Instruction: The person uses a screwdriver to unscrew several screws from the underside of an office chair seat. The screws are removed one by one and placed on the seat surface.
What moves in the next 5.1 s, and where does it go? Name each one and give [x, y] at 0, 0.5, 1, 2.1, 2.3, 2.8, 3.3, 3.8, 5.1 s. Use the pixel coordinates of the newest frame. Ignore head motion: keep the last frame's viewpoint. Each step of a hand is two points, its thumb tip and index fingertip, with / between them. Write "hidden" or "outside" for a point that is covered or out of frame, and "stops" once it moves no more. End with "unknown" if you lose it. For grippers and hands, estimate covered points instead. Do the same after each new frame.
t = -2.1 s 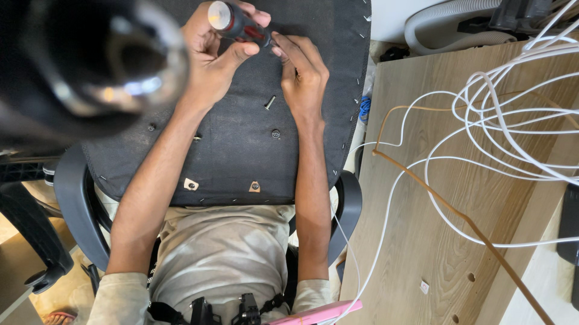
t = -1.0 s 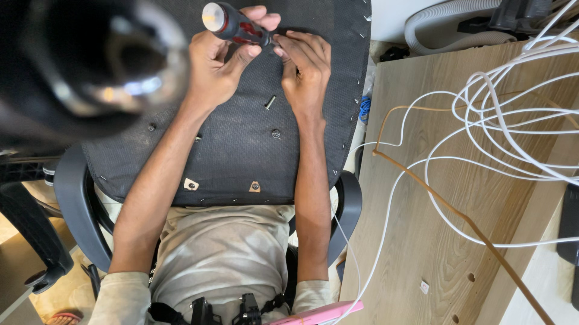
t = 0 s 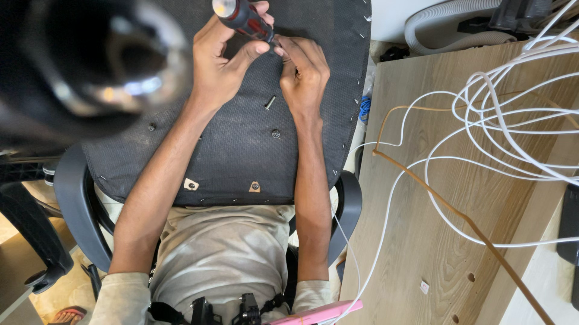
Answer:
red and black screwdriver: [245, 19] [247, 20] [236, 30] [219, 16] [186, 20] [164, 5] [196, 25] [247, 40] [281, 105]
left hand: [270, 47]/[262, 7] [268, 43]/[265, 8] [277, 57]/[270, 24] [211, 35]/[217, 1] [176, 17]/[189, 15] [142, 16]/[163, 3] [177, 16]/[206, 15] [232, 56]/[258, 51] [266, 114]/[292, 109]
right hand: [284, 48]/[279, 35] [294, 54]/[280, 33] [278, 48]/[277, 37] [291, 43]/[297, 25] [271, 49]/[272, 36] [216, 65]/[216, 54] [264, 84]/[267, 83] [255, 103]/[257, 87] [274, 130]/[278, 122]

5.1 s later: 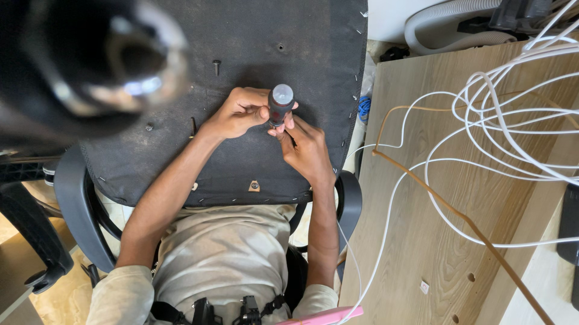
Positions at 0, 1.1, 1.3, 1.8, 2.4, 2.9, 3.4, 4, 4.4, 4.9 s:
red and black screwdriver: [280, 106] [270, 125] [274, 121] [282, 146] [294, 138] [268, 126] [267, 132] [260, 109] [266, 138] [282, 148]
left hand: [265, 114]/[291, 109] [275, 147]/[282, 122] [271, 148]/[290, 123] [267, 152]/[283, 132] [277, 145]/[296, 132] [276, 150]/[273, 128] [270, 142]/[283, 131] [254, 130]/[290, 96] [267, 151]/[289, 130] [270, 171]/[294, 136]
right hand: [273, 130]/[278, 123] [277, 134]/[280, 128] [281, 132]/[282, 128] [282, 139]/[281, 133] [285, 135]/[282, 127] [281, 134]/[276, 130] [283, 135]/[280, 128] [272, 130]/[273, 126] [283, 132]/[282, 135] [273, 141]/[278, 131]

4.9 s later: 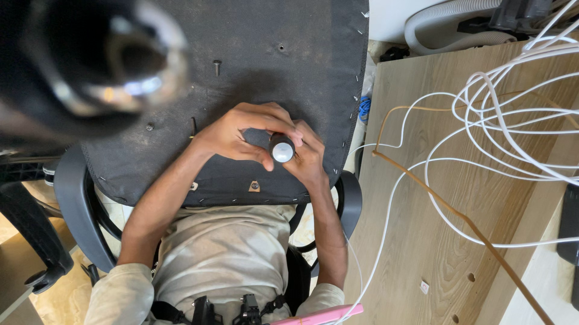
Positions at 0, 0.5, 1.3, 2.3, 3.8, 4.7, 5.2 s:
red and black screwdriver: [281, 148] [271, 138] [272, 126] [286, 128] [281, 165] [284, 157] [296, 153]
left hand: [269, 171]/[293, 136] [269, 159]/[274, 126] [277, 155]/[279, 113] [280, 158]/[297, 109] [257, 132]/[273, 119] [274, 138]/[271, 135] [273, 143]/[276, 137]
right hand: [273, 141]/[278, 131] [276, 140]/[276, 132] [275, 138]/[275, 125] [276, 132]/[276, 127] [263, 156]/[278, 140] [261, 150]/[280, 133] [275, 155]/[285, 123]

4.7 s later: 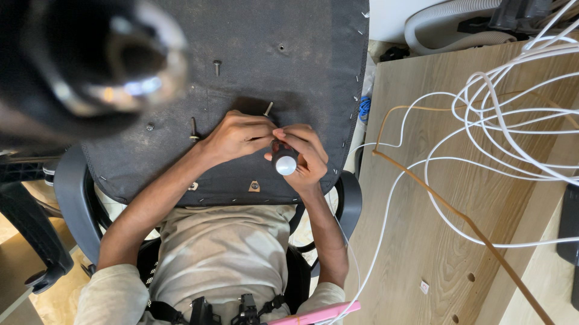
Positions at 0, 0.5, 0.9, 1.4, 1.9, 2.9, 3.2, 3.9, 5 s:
red and black screwdriver: [284, 158] [297, 153] [292, 152] [296, 154] [279, 150] [281, 143] [292, 143] [295, 153] [301, 151]
right hand: [261, 151]/[280, 134] [275, 155]/[286, 124] [277, 146]/[286, 122] [271, 153]/[281, 126] [269, 144]/[277, 130] [267, 146]/[279, 126] [279, 143]/[281, 126] [274, 151]/[289, 132] [279, 153]/[285, 117]

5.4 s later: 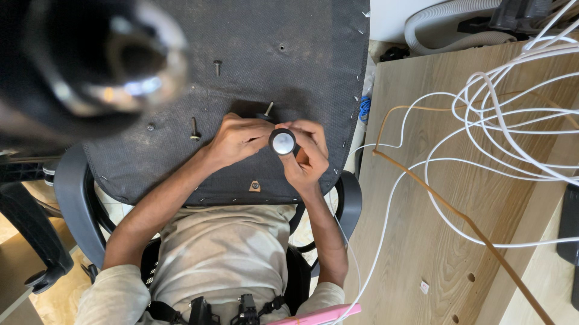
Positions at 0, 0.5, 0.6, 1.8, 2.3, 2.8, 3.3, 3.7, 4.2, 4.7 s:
red and black screwdriver: [282, 142] [295, 142] [294, 144] [300, 149] [317, 141] [329, 100] [300, 90] stops
left hand: [273, 135]/[275, 130] [279, 143]/[277, 131] [278, 144]/[278, 132] [273, 145]/[279, 134] [271, 143]/[279, 134] [278, 155]/[281, 131] [274, 149]/[280, 133] stops
right hand: [276, 143]/[283, 128] [282, 143]/[289, 126] [284, 143]/[287, 126] [283, 146]/[288, 126] [308, 150]/[307, 125] [326, 126]/[327, 103] [295, 109]/[304, 91] [294, 109]/[302, 91] [297, 107]/[305, 91] [291, 109]/[303, 90]

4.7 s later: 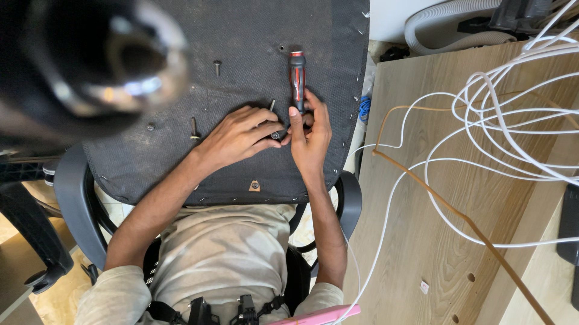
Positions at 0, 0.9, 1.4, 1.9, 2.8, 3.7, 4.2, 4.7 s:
red and black screwdriver: [298, 89] [296, 90] [298, 91] [297, 91] [298, 92] [296, 98] [285, 100] [284, 100]
short dark screw: [275, 135] [274, 135] [274, 135] [275, 136] [273, 126] hidden hidden [200, 90]
left hand: [274, 147]/[277, 131] [276, 145]/[275, 131] [277, 146]/[272, 132] [276, 147]/[273, 135] [272, 133]/[270, 121] [187, 68]/[194, 53] [194, 98]/[199, 88] [197, 140]/[207, 133]
right hand: [291, 109]/[303, 90] [293, 109]/[301, 92] [293, 110]/[301, 92] [293, 110]/[301, 92] [295, 112]/[303, 94] [297, 108]/[278, 107] [285, 112]/[270, 109] [284, 112]/[270, 109]

